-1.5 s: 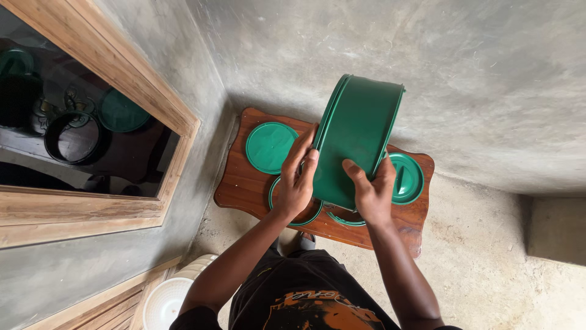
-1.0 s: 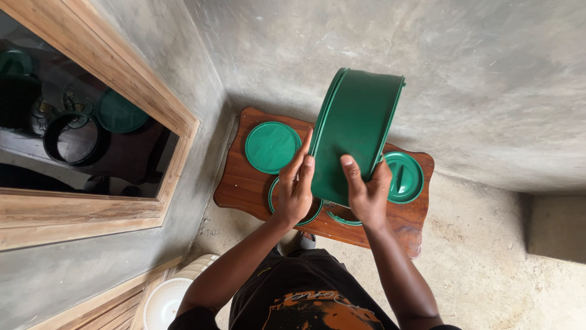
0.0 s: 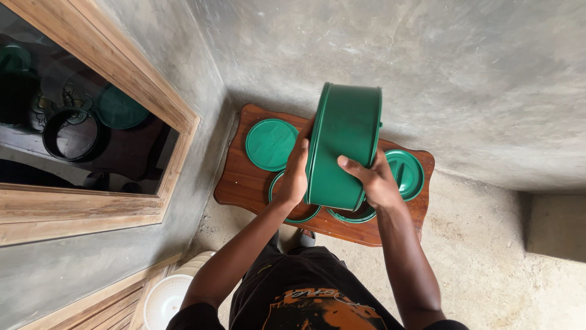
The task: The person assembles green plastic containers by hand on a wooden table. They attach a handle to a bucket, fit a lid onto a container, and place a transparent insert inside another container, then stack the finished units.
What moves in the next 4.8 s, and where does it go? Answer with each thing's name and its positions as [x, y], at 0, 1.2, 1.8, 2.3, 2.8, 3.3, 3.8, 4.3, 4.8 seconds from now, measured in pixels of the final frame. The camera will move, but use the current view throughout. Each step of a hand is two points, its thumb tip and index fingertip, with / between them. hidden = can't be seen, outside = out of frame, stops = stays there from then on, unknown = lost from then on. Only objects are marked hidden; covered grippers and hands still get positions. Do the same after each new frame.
green container body with round base and curved wall: [344, 145] [349, 145] [348, 140] [349, 151] [334, 136] [357, 122] [379, 113] [389, 121] [380, 125]
left hand: [303, 142]/[316, 116] [312, 144]/[322, 119] [316, 142]/[321, 128] [312, 155]/[308, 135] [311, 121]/[313, 122] [310, 127]/[318, 119] [311, 129]/[320, 122] [316, 126]/[324, 123] [297, 128]/[329, 115]
right hand: [340, 159]/[338, 149] [342, 162]/[340, 161] [341, 175]/[341, 157] [348, 144]/[353, 133] [332, 166]/[334, 153] [340, 168]/[338, 157] [344, 182]/[353, 193] [344, 179]/[347, 180] [354, 166]/[355, 169]

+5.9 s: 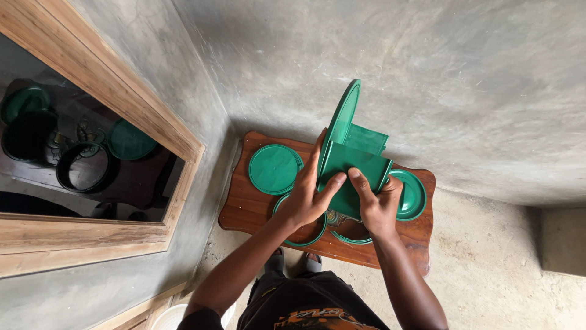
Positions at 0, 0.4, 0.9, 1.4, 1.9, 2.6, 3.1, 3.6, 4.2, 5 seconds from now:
green container body with round base and curved wall: [353, 160] [353, 163] [341, 129] [331, 133] [334, 154] [319, 149] [311, 182] [288, 186] [254, 185] [257, 198]
left hand: [343, 176]/[322, 130] [345, 182]/[330, 135] [301, 144]/[299, 161] [295, 164]/[299, 159] [286, 153]/[284, 150] [274, 157]/[275, 151] [247, 174]/[258, 148] [249, 176]/[246, 156] [216, 192]/[218, 180] [226, 207]/[227, 204]
right hand: [354, 172]/[349, 174] [353, 181]/[350, 184] [323, 211]/[311, 188] [389, 166]/[390, 141] [390, 170]/[378, 153] [369, 174]/[368, 152] [363, 179]/[354, 164] [343, 167]/[331, 162] [321, 170]/[319, 169] [310, 258]/[309, 251]

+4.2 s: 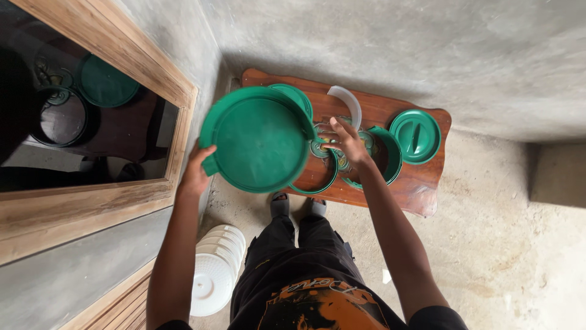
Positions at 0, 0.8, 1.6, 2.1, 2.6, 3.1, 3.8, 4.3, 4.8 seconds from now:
green container body with round base and curved wall: [257, 139] [258, 152] [241, 160] [230, 152] [252, 140] [304, 145] [332, 146] [324, 140] [321, 150]
green plastic rim ring: [312, 169] [312, 169] [304, 154] [305, 149] [359, 130] [377, 130] [335, 160] [312, 149] [289, 161]
left hand: [216, 148]/[215, 134] [226, 163]/[226, 159] [211, 174]/[215, 169] [191, 173]/[196, 166] [210, 153]/[211, 146] [262, 144]/[258, 132] [282, 139]/[285, 149] [271, 136]/[274, 142] [272, 142]/[273, 129]
right hand: [333, 120]/[328, 118] [314, 210]/[313, 202] [308, 191]/[306, 188] [309, 185]/[309, 179] [331, 179]/[333, 171] [354, 193]/[354, 184] [344, 212]/[340, 202] [338, 198]/[345, 177] [335, 163]/[351, 147]

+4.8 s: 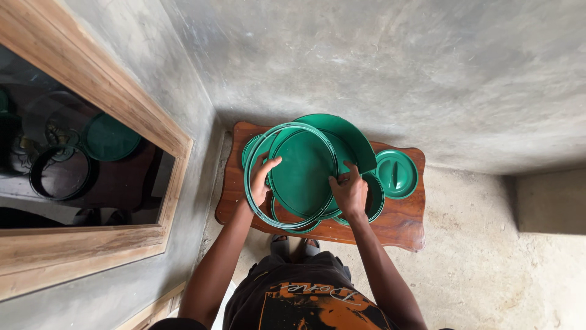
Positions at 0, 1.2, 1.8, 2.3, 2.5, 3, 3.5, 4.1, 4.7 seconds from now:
green container body with round base and curved wall: [319, 166] [316, 149] [327, 148] [324, 152] [319, 150] [316, 144] [311, 141] [309, 143] [318, 149]
green plastic rim ring: [291, 175] [342, 140] [346, 131] [351, 131] [336, 141] [352, 159] [342, 157] [346, 147] [358, 145]
left hand: [276, 160]/[277, 152] [266, 134]/[270, 136] [260, 126]/[262, 124] [285, 168]/[278, 155] [279, 162]/[272, 151] [288, 162]/[279, 149] [279, 162]/[270, 148] [269, 156]/[256, 136] [268, 150]/[271, 145]
right hand: [332, 178]/[345, 164] [380, 147]/[381, 155] [369, 157]/[375, 151] [368, 163]/[377, 157] [379, 169]/[371, 164] [410, 166]/[402, 162] [401, 170]/[394, 162] [407, 170]/[401, 163] [416, 172]/[407, 165]

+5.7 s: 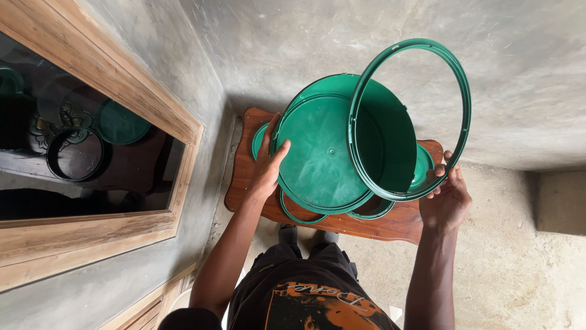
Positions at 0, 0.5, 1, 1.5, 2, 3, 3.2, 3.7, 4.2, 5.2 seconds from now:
green container body with round base and curved wall: [342, 144] [338, 142] [343, 142] [346, 144] [343, 144] [348, 137] [349, 137] [347, 134] [346, 139] [354, 149]
green plastic rim ring: [409, 120] [382, 131] [376, 135] [376, 140] [381, 132] [378, 128] [377, 129] [353, 136] [351, 144] [367, 154]
left hand: [289, 141]/[278, 116] [288, 140]/[276, 117] [295, 147]/[279, 116] [298, 146]/[282, 116] [295, 143]/[284, 117] [298, 135]/[286, 113] [295, 135]/[286, 114] [291, 134]/[281, 114] [289, 137]/[280, 117] [305, 150]/[294, 125]
right hand: [455, 171]/[449, 155] [437, 177]/[433, 159] [433, 181]/[434, 162] [433, 185]/[435, 166] [435, 183]/[434, 167] [421, 185]/[423, 170] [419, 186]/[419, 174] [401, 189]/[399, 178] [404, 188]/[398, 182] [405, 183]/[426, 175]

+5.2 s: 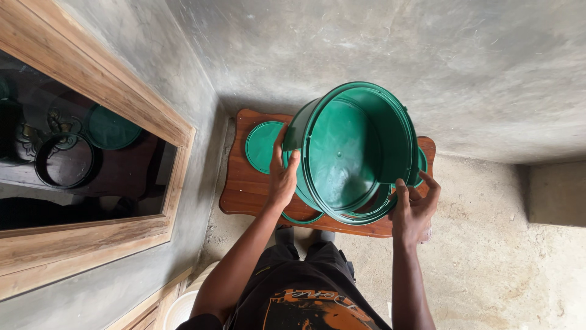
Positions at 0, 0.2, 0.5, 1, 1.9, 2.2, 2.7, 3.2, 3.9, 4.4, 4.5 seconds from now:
green container body with round base and curved wall: [346, 148] [353, 151] [353, 152] [350, 138] [351, 142] [352, 146] [351, 135] [351, 137] [364, 136] stops
green plastic rim ring: [360, 153] [357, 155] [354, 157] [341, 141] [359, 152] [358, 152] [357, 149] [380, 153] [375, 147] [368, 148] [367, 149]
left hand: [297, 150]/[285, 126] [300, 154]/[291, 131] [305, 158]/[290, 135] [289, 154]/[277, 131] [314, 162]/[308, 136] [325, 163]/[305, 127] [312, 150]/[299, 122] [312, 154]/[300, 124] [318, 155]/[305, 128] stops
right hand: [399, 181]/[419, 172] [397, 182]/[417, 175] [384, 185]/[404, 175] [385, 174]/[429, 159] [336, 171]/[342, 146] [322, 180]/[334, 157] [338, 186]/[340, 160] [330, 189]/[340, 166] stops

